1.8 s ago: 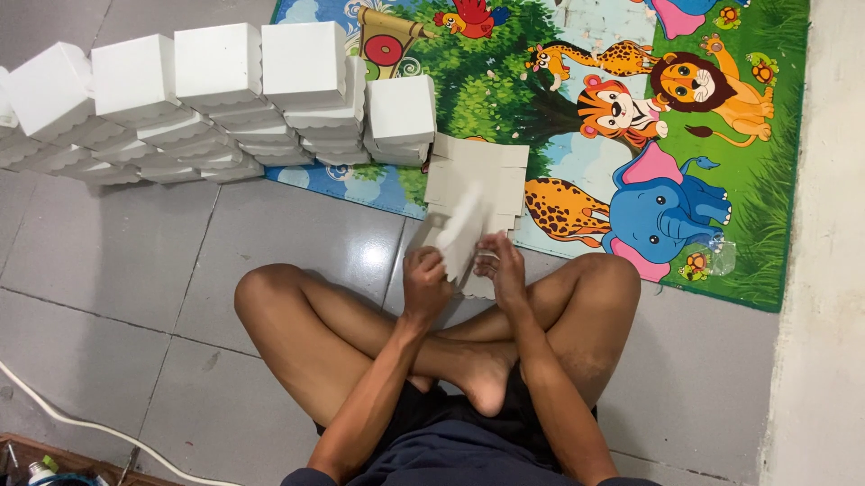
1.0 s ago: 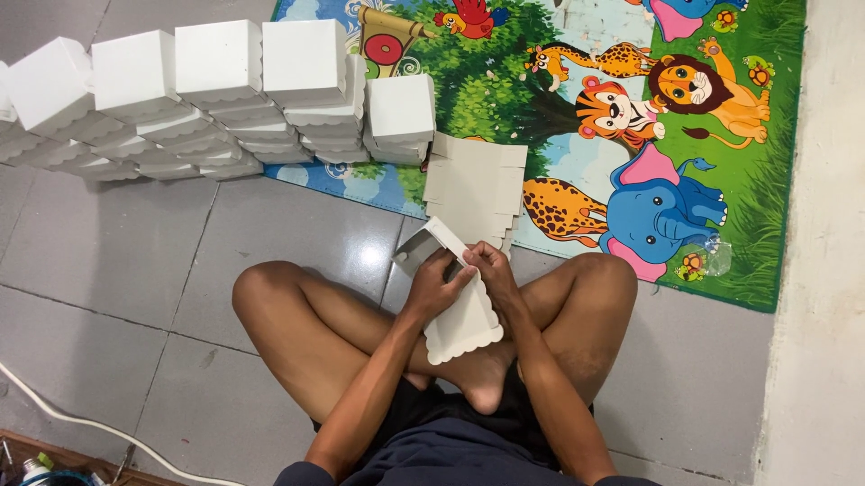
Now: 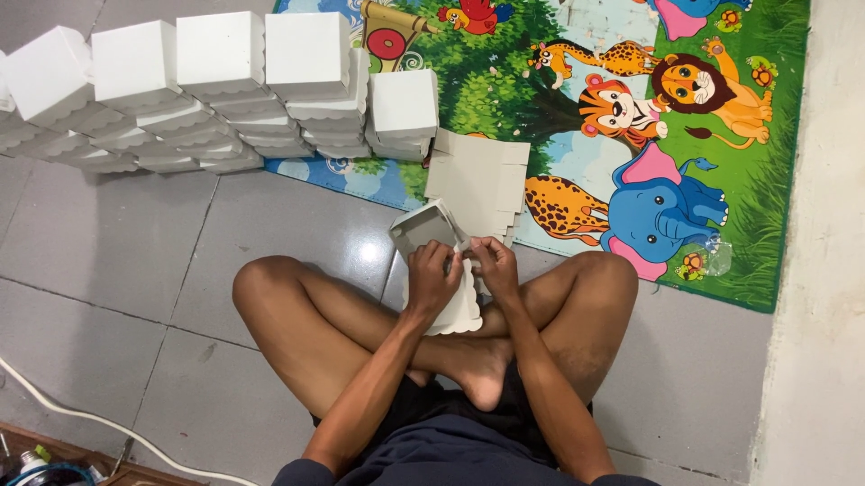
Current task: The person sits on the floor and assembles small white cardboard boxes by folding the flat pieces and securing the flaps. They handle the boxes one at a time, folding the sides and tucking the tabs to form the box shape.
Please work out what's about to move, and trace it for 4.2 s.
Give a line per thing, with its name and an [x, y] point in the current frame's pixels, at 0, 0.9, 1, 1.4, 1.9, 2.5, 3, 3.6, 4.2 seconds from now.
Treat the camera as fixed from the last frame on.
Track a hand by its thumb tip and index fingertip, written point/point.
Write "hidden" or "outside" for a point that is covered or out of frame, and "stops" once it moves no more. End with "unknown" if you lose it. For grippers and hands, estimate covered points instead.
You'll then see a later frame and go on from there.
white scalloped cardboard box: [438, 266] [440, 269] [440, 269] [441, 268] [438, 270] [437, 271] [439, 272] [437, 272] [411, 254]
left hand: [457, 256]/[454, 258] [456, 253]/[453, 260] [458, 253]/[455, 261] [458, 253]/[456, 260] [458, 254]/[456, 261] [462, 258]/[457, 249] [464, 263]/[461, 249] [451, 259]/[450, 239] [420, 234]/[424, 232]
right hand: [472, 242]/[469, 247] [464, 247]/[468, 250] [465, 248]/[468, 250] [466, 247]/[469, 250] [464, 249]/[466, 251] [465, 253]/[466, 254] [464, 253]/[468, 255] [456, 258]/[459, 259] [458, 273]/[449, 251]

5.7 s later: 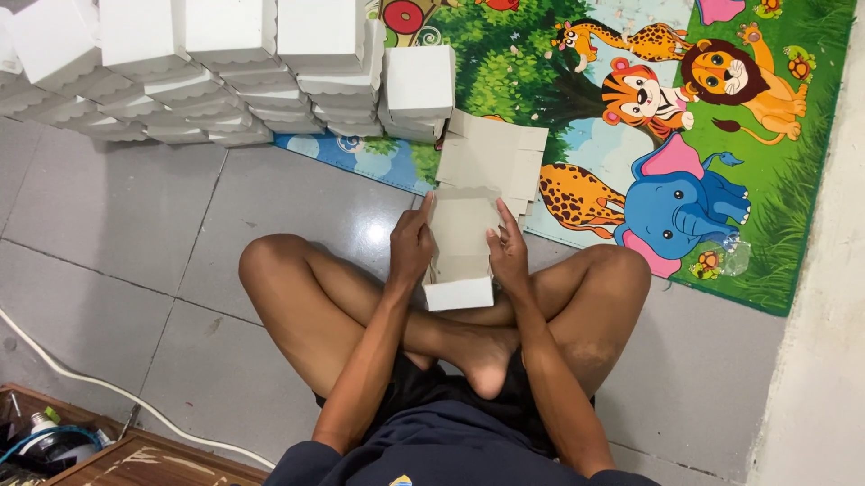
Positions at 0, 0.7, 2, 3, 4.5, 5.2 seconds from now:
white scalloped cardboard box: [461, 251] [463, 269] [463, 268] [458, 275] [469, 307] [460, 347]
left hand: [420, 222]/[427, 195] [453, 226]/[446, 226] [431, 218]/[441, 217] [440, 225]/[448, 222] [476, 286]/[477, 281] [478, 308]/[477, 306]
right hand: [495, 229]/[505, 197] [506, 227]/[507, 217] [501, 227]/[505, 217] [484, 238]/[489, 225] [491, 290]/[485, 273] [497, 298]/[503, 291]

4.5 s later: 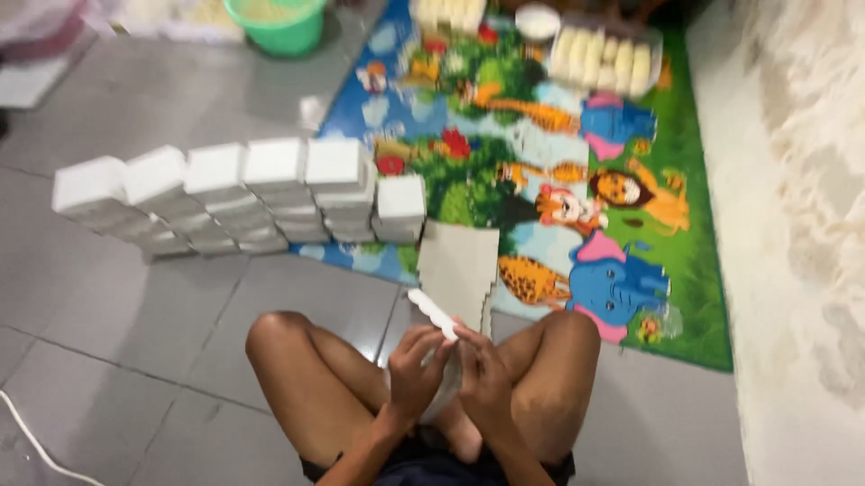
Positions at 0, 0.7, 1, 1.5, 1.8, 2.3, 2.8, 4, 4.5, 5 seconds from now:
white scalloped cardboard box: [443, 358] [437, 393] [437, 393] [438, 379] [441, 378] [479, 334] [464, 315] [470, 268] [476, 266] [481, 265]
left hand: [448, 337]/[448, 334] [446, 350]/[444, 349] [448, 350]/[446, 348] [450, 347]/[446, 343] [452, 334]/[451, 328] [475, 335]/[471, 333] [476, 301]/[478, 307] [476, 262]/[470, 258] [478, 272]/[478, 269] [478, 274]/[480, 274]
right hand: [461, 340]/[455, 327] [467, 347]/[473, 341] [460, 350]/[469, 350] [454, 362]/[463, 368] [455, 356]/[463, 362] [486, 337]/[508, 326] [488, 308]/[492, 313] [484, 258]/[487, 263] [490, 266]/[497, 267] [490, 272]/[497, 274]

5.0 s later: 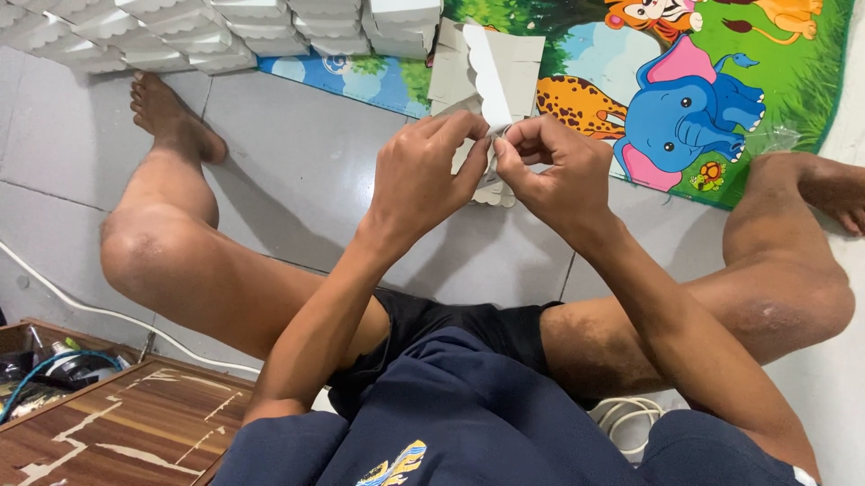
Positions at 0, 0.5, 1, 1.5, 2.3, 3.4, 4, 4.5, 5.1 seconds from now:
white scalloped cardboard box: [487, 128] [480, 131] [477, 131] [478, 132] [475, 145] [489, 165] [487, 162] [468, 134] [492, 134]
left hand: [481, 142]/[484, 141] [478, 146]/[481, 143] [481, 145]/[496, 139] [488, 134]/[479, 115] [498, 136]/[504, 129] [489, 141]/[501, 143] [476, 142]/[485, 145] [493, 137]/[498, 139] [496, 141]/[506, 135]

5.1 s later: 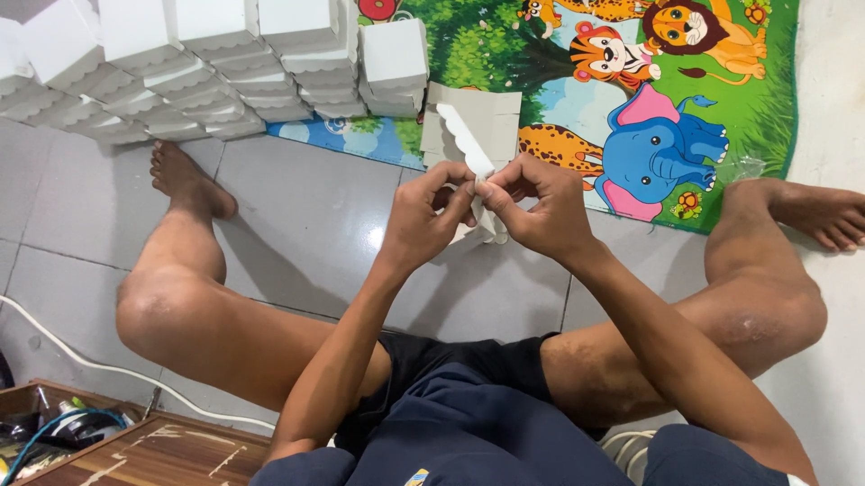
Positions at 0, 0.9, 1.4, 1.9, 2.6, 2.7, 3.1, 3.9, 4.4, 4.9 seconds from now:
white scalloped cardboard box: [466, 180] [454, 192] [449, 206] [445, 177] [443, 182] [448, 188] [441, 205] [442, 197] [470, 190] [454, 185]
left hand: [471, 185]/[479, 179] [468, 191]/[479, 193] [482, 193]/[484, 194] [479, 200]/[483, 180] [514, 226]/[512, 215] [506, 210]/[507, 191] [466, 166]/[474, 178] [491, 205]/[487, 212] [475, 195]/[479, 183] [480, 194]/[480, 181]
right hand: [477, 186]/[487, 190] [478, 198]/[488, 194] [480, 200]/[487, 191] [477, 196]/[492, 149] [512, 144]/[515, 127] [506, 153]/[509, 136] [467, 192]/[473, 171] [481, 172]/[496, 198] [484, 169]/[491, 192] [482, 181]/[485, 192]

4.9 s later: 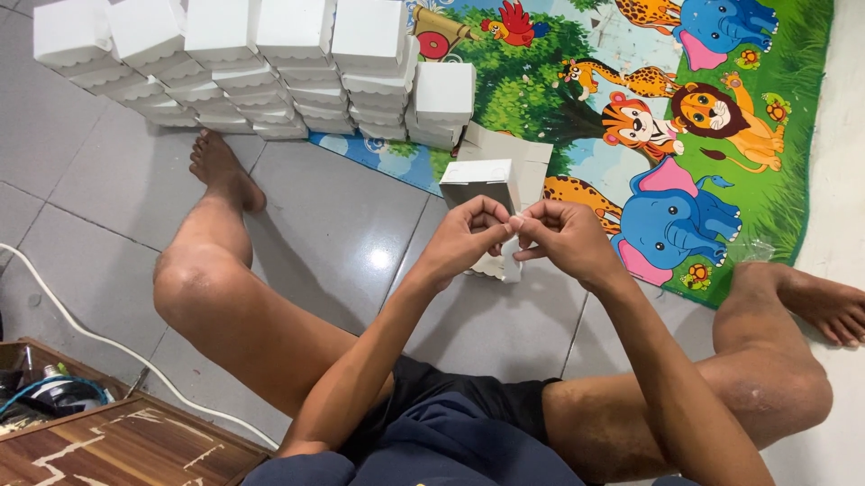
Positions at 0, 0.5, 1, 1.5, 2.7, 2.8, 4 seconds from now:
white scalloped cardboard box: [487, 219] [482, 208] [473, 244] [473, 239] [474, 213] [474, 216] [480, 222]
left hand: [509, 230]/[510, 219] [515, 218]/[502, 211] [522, 224]/[525, 209] [526, 228]/[522, 222] [525, 229]/[520, 215] stops
right hand: [514, 219]/[514, 230] [517, 220]/[518, 226] [525, 217]/[525, 222] [528, 217]/[525, 225] [526, 220]/[532, 233] [525, 219]/[533, 233] [531, 215]/[536, 224]

